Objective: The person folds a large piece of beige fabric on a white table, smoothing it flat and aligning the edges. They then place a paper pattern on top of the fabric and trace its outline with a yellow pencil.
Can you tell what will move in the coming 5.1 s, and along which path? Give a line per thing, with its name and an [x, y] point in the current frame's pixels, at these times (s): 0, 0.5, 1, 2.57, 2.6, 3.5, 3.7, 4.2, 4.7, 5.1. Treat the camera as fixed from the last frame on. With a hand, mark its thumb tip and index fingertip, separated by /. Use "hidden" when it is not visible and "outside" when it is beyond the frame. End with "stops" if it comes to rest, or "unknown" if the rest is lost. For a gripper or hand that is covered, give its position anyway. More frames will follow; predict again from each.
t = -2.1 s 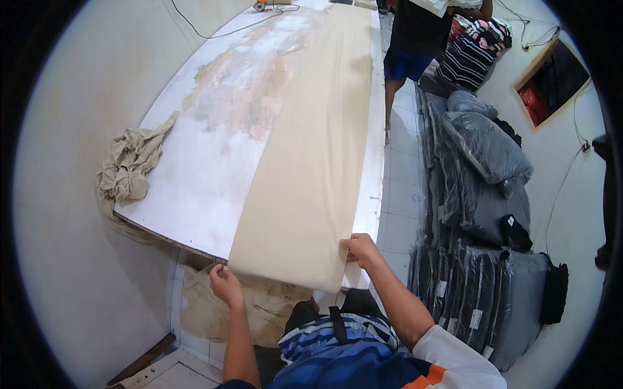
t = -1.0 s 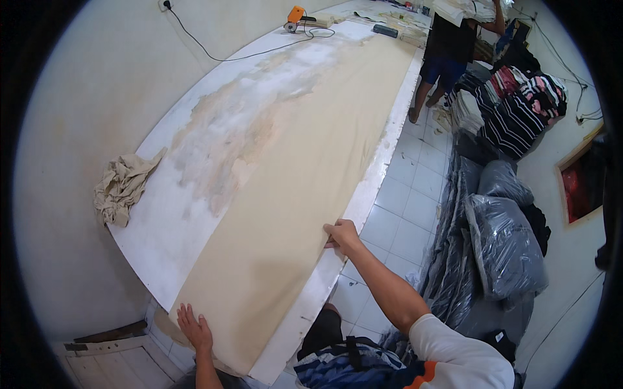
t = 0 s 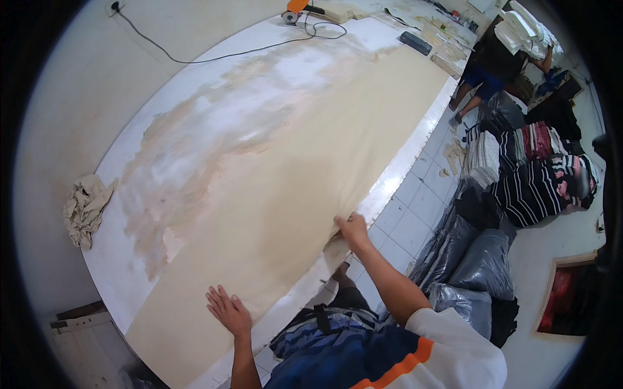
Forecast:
long beige fabric: [307, 175] [336, 150] [344, 133] [324, 168] [326, 170] [338, 160] [350, 140] [355, 131] [362, 125] [369, 125]
left hand: [235, 296]/[218, 286] [267, 282]/[259, 275] [324, 215]/[319, 207] [285, 150]/[284, 155] [284, 150]/[282, 154] [277, 162]/[273, 163] [296, 142]/[292, 143] [301, 137]/[298, 138] [306, 127]/[300, 125] [318, 112]/[315, 116]
right hand: [334, 215]/[335, 213] [377, 162]/[375, 164] [397, 142]/[397, 147] [317, 122]/[321, 121] [315, 122]/[319, 121] [328, 113]/[333, 108] [334, 108]/[338, 105] [358, 84]/[357, 79] [364, 87]/[372, 75] [348, 94]/[352, 82]

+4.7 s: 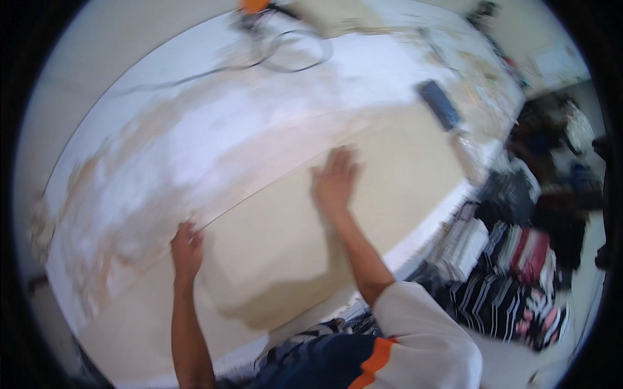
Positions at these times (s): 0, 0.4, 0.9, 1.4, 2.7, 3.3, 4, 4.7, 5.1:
long beige fabric: [273, 248] [289, 243] [268, 250] [262, 263] [222, 282] [199, 294] [218, 281] [272, 241] [287, 225]
left hand: [200, 233]/[194, 227] [222, 209]/[219, 212] [193, 235]/[189, 230] [234, 325]/[216, 313] [226, 339]/[219, 336] [202, 340]/[207, 339] [219, 327]/[222, 320] [217, 325]/[219, 321] [217, 329]/[220, 327]
right hand: [312, 171]/[335, 151] [272, 190]/[290, 164] [229, 237]/[226, 208] [345, 241]/[356, 220] [286, 328]/[269, 312] [267, 335]/[256, 324] [251, 329]/[242, 324] [344, 265]/[341, 257] [369, 251]/[366, 245]

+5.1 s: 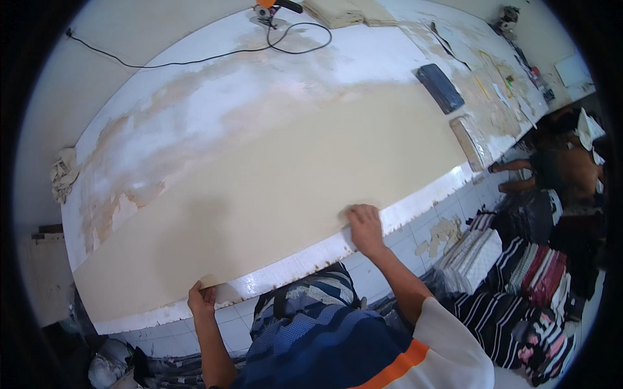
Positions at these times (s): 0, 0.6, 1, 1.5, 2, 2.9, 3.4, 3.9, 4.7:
long beige fabric: [277, 185] [261, 202] [219, 223] [175, 241] [157, 243] [132, 263] [125, 267] [126, 272] [131, 267]
left hand: [198, 279]/[202, 280] [208, 283]/[209, 283] [208, 280]/[209, 278] [154, 291]/[157, 290] [142, 300]/[148, 299] [120, 306]/[124, 307] [112, 313]/[115, 316] [113, 315]/[116, 317] [114, 319]/[112, 321]
right hand: [354, 222]/[350, 214] [378, 216]/[373, 211] [338, 220]/[326, 213] [234, 270]/[221, 255] [202, 292]/[185, 275] [157, 311]/[144, 300] [147, 319]/[138, 310] [138, 318]/[134, 310] [142, 318]/[138, 314]

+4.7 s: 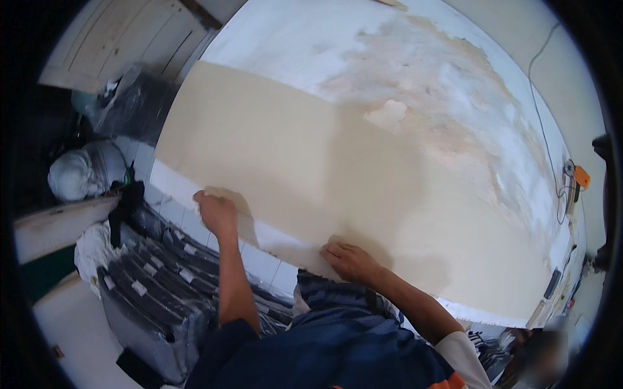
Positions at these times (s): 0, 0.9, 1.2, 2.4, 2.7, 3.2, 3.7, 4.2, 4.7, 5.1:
long beige fabric: [414, 214] [426, 223] [422, 223] [423, 227] [423, 229] [433, 230] [449, 240] [457, 245] stops
left hand: [222, 194]/[213, 191] [370, 145]/[362, 140] [365, 135]/[356, 136] [392, 149]/[390, 146] [385, 143]/[386, 139] [393, 148]/[400, 132] [449, 203]/[453, 181] [472, 231]/[479, 213] [483, 247]/[490, 230] [487, 235]/[492, 215]
right hand: [333, 259]/[327, 248] [395, 158]/[399, 159] [435, 181]/[438, 188] [429, 172]/[433, 174] [452, 185]/[454, 190] [457, 189]/[461, 190] [479, 214]/[481, 213] [483, 215]/[488, 214] [499, 227]/[503, 229] [511, 239]/[512, 240]

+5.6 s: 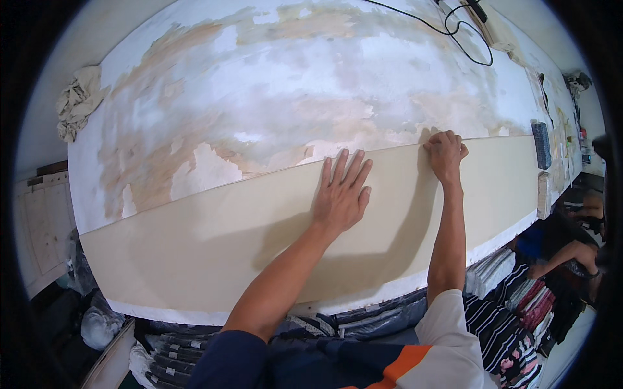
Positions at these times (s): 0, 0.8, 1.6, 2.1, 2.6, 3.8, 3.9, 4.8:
long beige fabric: [287, 238] [250, 241] [248, 233] [216, 245] [211, 247] [217, 239] [212, 240] [193, 255]
left hand: [367, 189]/[368, 162] [226, 204]/[216, 182] [226, 303]/[214, 286] [185, 303]/[181, 296] [200, 301]/[209, 299] [174, 287]/[178, 293] [171, 287]/[175, 292] [144, 246]/[135, 231]
right hand: [431, 146]/[436, 139] [254, 200]/[251, 172] [312, 314]/[293, 297] [222, 305]/[214, 297] [225, 297]/[218, 293] [220, 300]/[211, 293] [205, 299]/[194, 288] [160, 254]/[148, 237]

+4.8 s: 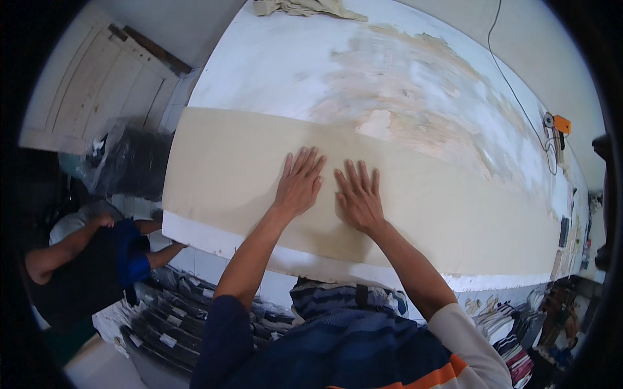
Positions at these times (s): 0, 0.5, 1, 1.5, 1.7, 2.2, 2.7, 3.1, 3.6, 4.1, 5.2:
long beige fabric: [423, 209] [414, 203] [417, 208] [426, 212] [417, 214] [439, 208] [463, 217] [474, 218] [500, 226] [510, 229] [535, 235]
left hand: [317, 177]/[319, 154] [287, 142]/[286, 123] [265, 137]/[265, 119] [360, 167]/[366, 146] [376, 172]/[383, 151] [357, 156]/[358, 134] [429, 219]/[434, 199] [452, 184]/[453, 164] [499, 203]/[502, 188] [494, 199]/[498, 182] [536, 224]/[537, 212]
right hand: [341, 195]/[340, 170] [307, 168]/[313, 143] [271, 150]/[276, 128] [394, 169]/[415, 160] [416, 172]/[436, 168] [430, 172]/[438, 158] [431, 255]/[445, 237] [473, 249]/[487, 244] [510, 252]/[517, 251] [530, 244]/[537, 239] [550, 253]/[559, 249]

